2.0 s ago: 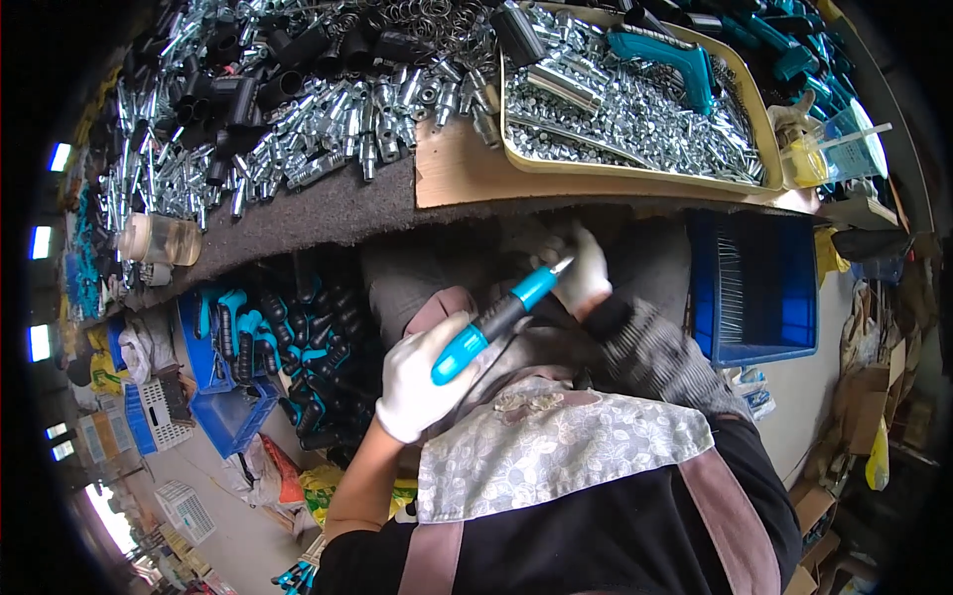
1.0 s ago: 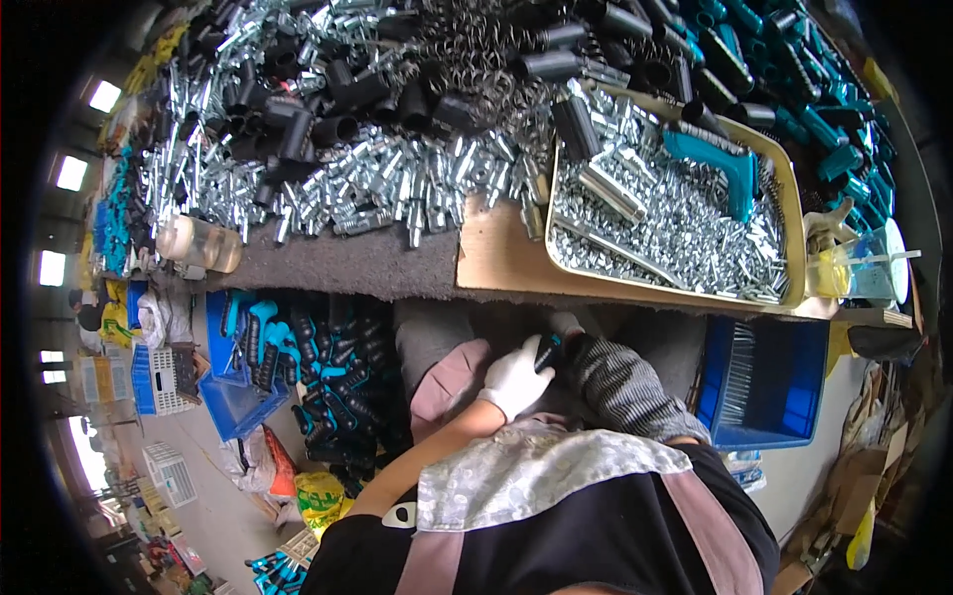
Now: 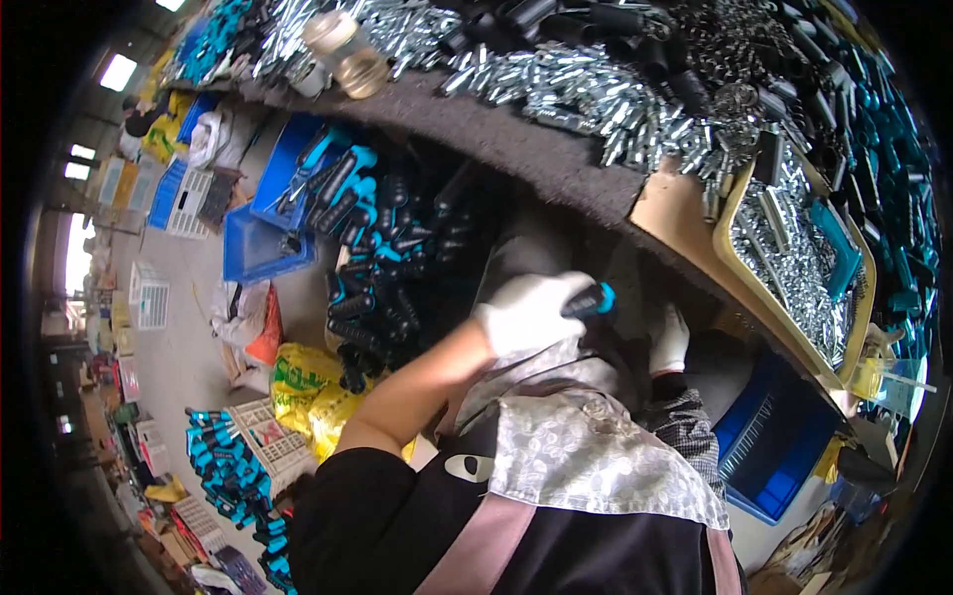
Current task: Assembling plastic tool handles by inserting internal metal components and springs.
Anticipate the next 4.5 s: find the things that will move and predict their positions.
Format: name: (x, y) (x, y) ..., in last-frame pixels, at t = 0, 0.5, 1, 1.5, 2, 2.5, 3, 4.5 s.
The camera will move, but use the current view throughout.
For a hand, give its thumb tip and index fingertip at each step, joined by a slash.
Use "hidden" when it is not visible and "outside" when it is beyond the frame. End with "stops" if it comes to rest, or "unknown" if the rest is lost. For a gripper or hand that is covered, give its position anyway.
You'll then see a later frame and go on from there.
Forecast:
assembled teal and black tool: (587, 300) (258, 296) hidden hidden hidden hidden hidden hidden
metal sleeve tube: hidden hidden hidden hidden hidden hidden (700, 91) (649, 302)
slotted metal inner tube: (774, 220) (774, 220) (774, 220) (774, 220) (774, 220) (785, 224) (794, 228) (655, 350)
left hand: (579, 325)/(587, 290) (257, 322)/(241, 289) (336, 306)/(318, 303) (521, 176)/(519, 160) outside outside (640, 53)/(644, 55) (670, 326)/(674, 243)
right hand: (667, 304)/(658, 294) (653, 313)/(642, 308) (639, 324)/(634, 314) (646, 284)/(630, 271) (638, 224)/(635, 203) (771, 221)/(775, 205) (795, 251)/(812, 237) (861, 261)/(859, 254)

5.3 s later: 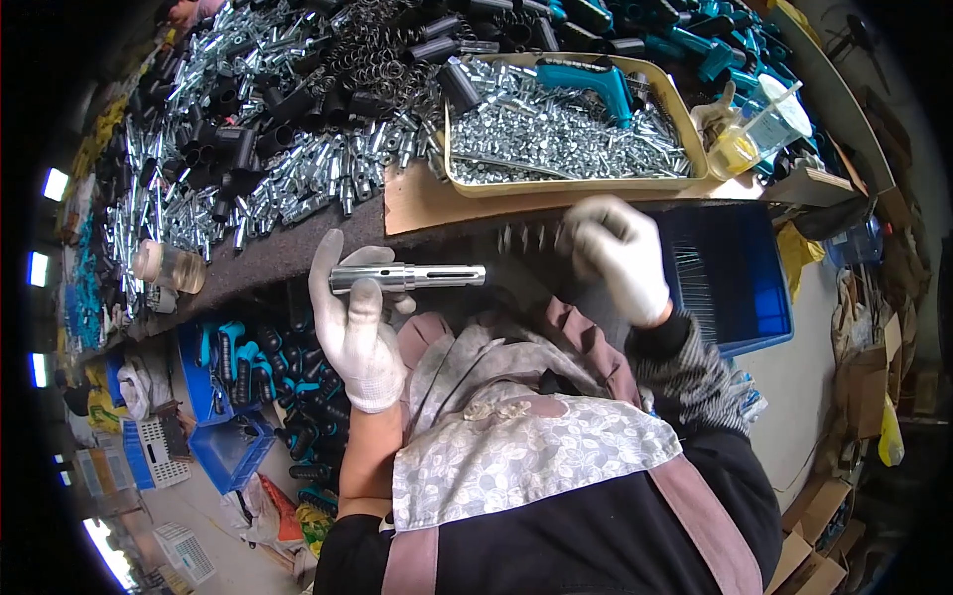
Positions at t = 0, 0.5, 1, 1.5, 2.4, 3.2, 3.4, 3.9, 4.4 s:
metal sleeve tube: (372, 278) (455, 304) (500, 338) (477, 333) (466, 313) (424, 343) (418, 351) (441, 356) (443, 355)
slotted metal inner tube: (447, 275) (518, 294) (530, 330) (512, 313) (492, 279) (456, 306) (454, 317) (481, 332) (483, 331)
coil spring: (533, 238) (528, 293) (534, 329) (516, 310) (496, 273) (465, 298) (463, 310) (492, 326) (494, 323)
thin metal rod: hidden hidden hidden hidden (512, 308) (492, 322) (549, 266) (529, 304) (531, 302)
left hand: (366, 278)/(342, 235) (467, 308)/(449, 286) (503, 348)/(507, 326) (487, 336)/(488, 311) (486, 326)/(472, 292) (452, 345)/(435, 310) (445, 352)/(429, 322) (463, 361)/(455, 333) (466, 360)/(459, 332)
right hand: (580, 226)/(570, 218) (568, 278)/(530, 277) (594, 296)/(580, 289) (678, 267)/(674, 258) (536, 306)/(527, 293) (513, 321)/(508, 316) (579, 272)/(576, 267) (534, 314)/(525, 303) (532, 319)/(526, 308)

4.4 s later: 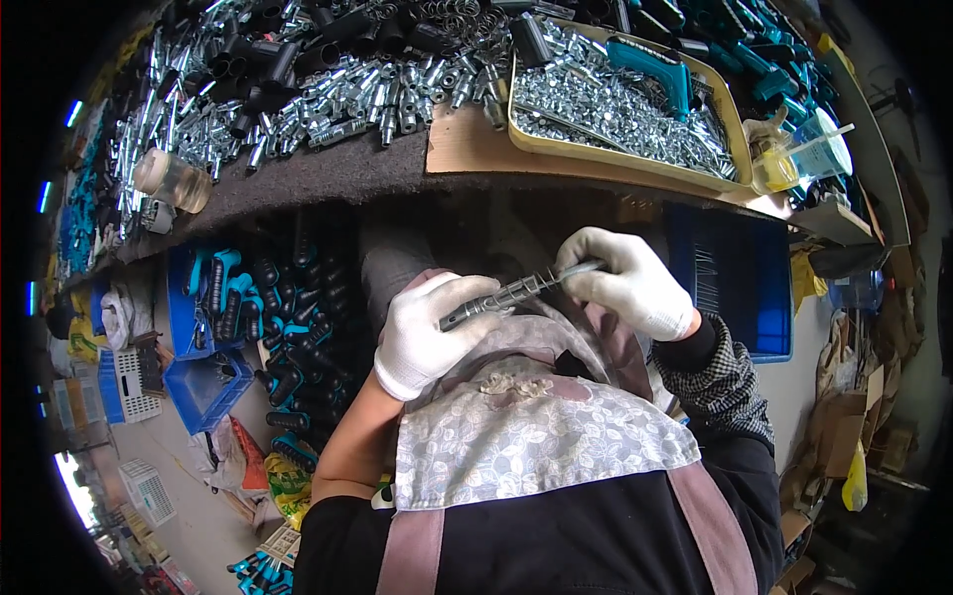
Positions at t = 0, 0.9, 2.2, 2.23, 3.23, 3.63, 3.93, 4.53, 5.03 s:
metal sleeve tube: (468, 311) (471, 295) (442, 262) (445, 261) (450, 221) (448, 221) (467, 262) (476, 313) hidden
slotted metal inner tube: (517, 292) (512, 270) (475, 243) (479, 240) (487, 206) (489, 204) (515, 243) (516, 301) hidden
coil spring: (529, 286) (519, 267) (482, 238) (485, 236) (494, 203) (496, 201) (525, 239) (522, 300) hidden
teal handle housing with black grip: hidden hidden hidden hidden hidden outside (688, 6) (591, 283) (538, 329)
left hand: (491, 320)/(489, 289) (487, 299)/(484, 268) (462, 267)/(453, 243) (462, 266)/(454, 241) (466, 226)/(463, 202) (471, 231)/(463, 204) (486, 272)/(480, 240) (492, 326)/(489, 290) (510, 362)/(517, 308)
right hand: (570, 288)/(563, 276) (550, 293)/(535, 258) outside outside outside outside (709, 28)/(700, 18) (626, 298)/(611, 257) (549, 325)/(530, 293)

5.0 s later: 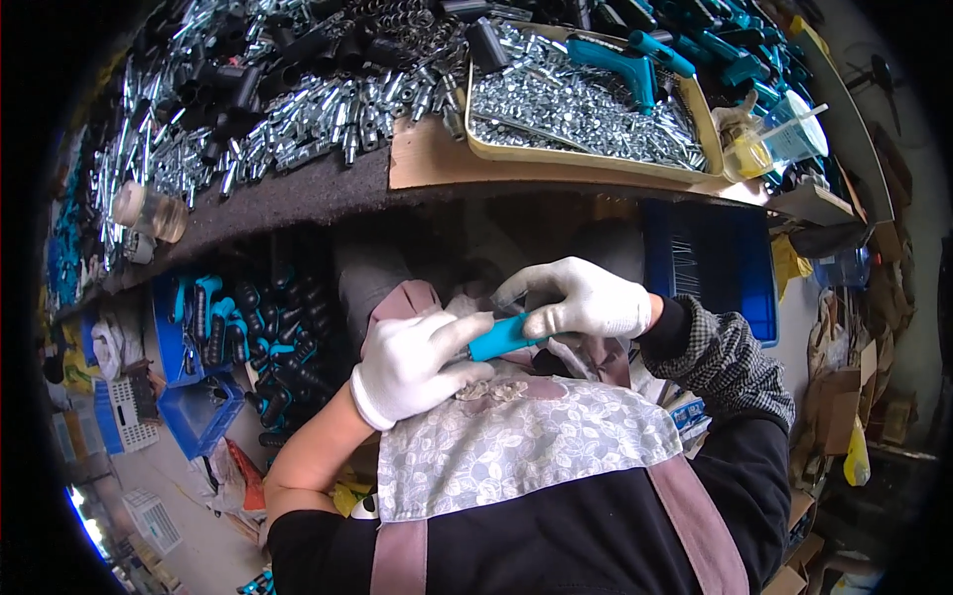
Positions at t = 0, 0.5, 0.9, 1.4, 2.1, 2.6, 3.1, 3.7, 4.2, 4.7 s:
teal handle housing with black grip: (509, 336) (506, 327) (508, 335) (517, 293) (493, 297) (476, 312) (486, 315) (489, 322) (493, 327) (492, 309)
left hand: (483, 371)/(485, 317) (486, 357)/(487, 309) (511, 353)/(515, 297) (508, 320)/(508, 273) (484, 325)/(478, 283) (486, 330)/(471, 304) (485, 338)/(479, 296) (490, 337)/(487, 303) (492, 344)/(488, 304) (474, 343)/(469, 297)
right hand: (520, 332)/(501, 300) (516, 321)/(506, 293) (501, 329)/(488, 301) (624, 138)/(631, 136) (562, 195)/(556, 180) (500, 320)/(495, 296) (523, 303)/(517, 293) (522, 321)/(508, 306) (518, 312)/(514, 302) (563, 281)/(532, 261)

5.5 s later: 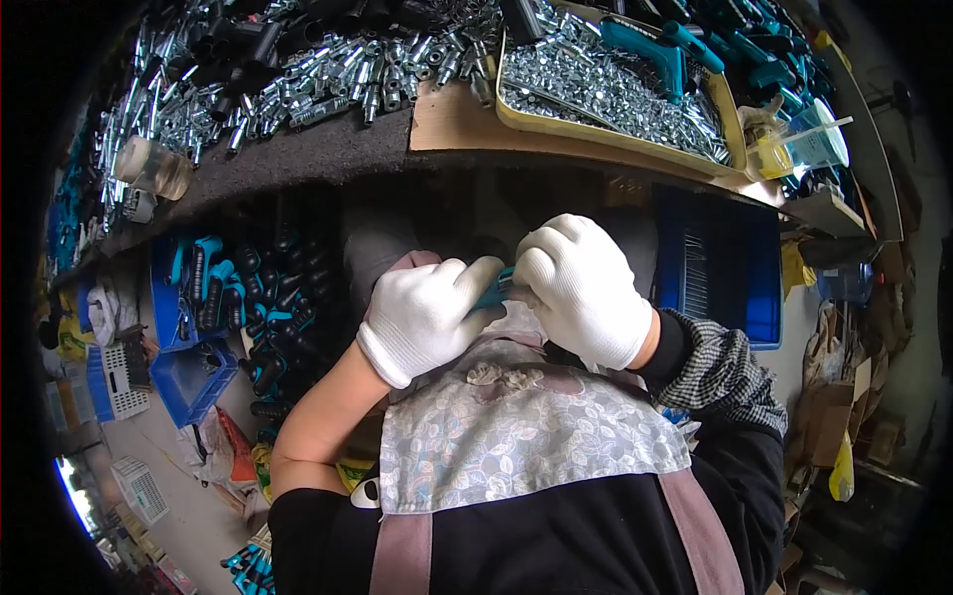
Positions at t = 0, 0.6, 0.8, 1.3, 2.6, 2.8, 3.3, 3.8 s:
teal handle housing with black grip: (500, 287) (511, 277) (519, 283) (529, 287) (482, 224) (452, 220) (395, 210) (383, 205)
left hand: (489, 313)/(491, 268) (489, 305)/(483, 256) (497, 316)/(492, 262) (506, 319)/(503, 266) (461, 288)/(456, 258) (441, 278)/(432, 246) (379, 268)/(373, 230) (378, 265)/(373, 227)
right hand: (519, 297)/(523, 277) (566, 246)/(560, 246) (533, 286)/(522, 271) (515, 292)/(507, 273) (554, 71)/(541, 58) (385, 61)/(378, 53) outside outside

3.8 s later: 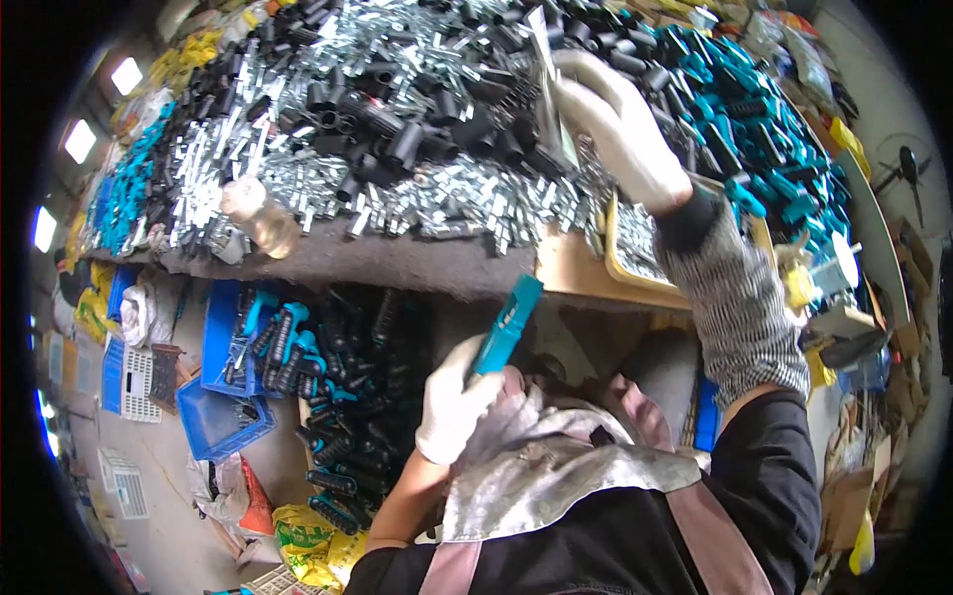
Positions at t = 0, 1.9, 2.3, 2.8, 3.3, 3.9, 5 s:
teal handle housing with black grip: (508, 326) (626, 399) (633, 388) (611, 379) (630, 396) (604, 388) (619, 352)
long shiny metal tube: (551, 89) (738, 268) stops
left hand: (499, 376)/(494, 342) (599, 422)/(619, 379) (605, 408)/(625, 372) (599, 401)/(599, 367) (601, 412)/(645, 348) (594, 405)/(631, 342) (611, 388)/(596, 351)
right hand: (561, 106)/(549, 91) (637, 417)/(634, 379) (657, 343)/(652, 334) (690, 242)/(691, 239) (625, 376)/(628, 368) (611, 406)/(615, 372) (695, 276)/(696, 270)

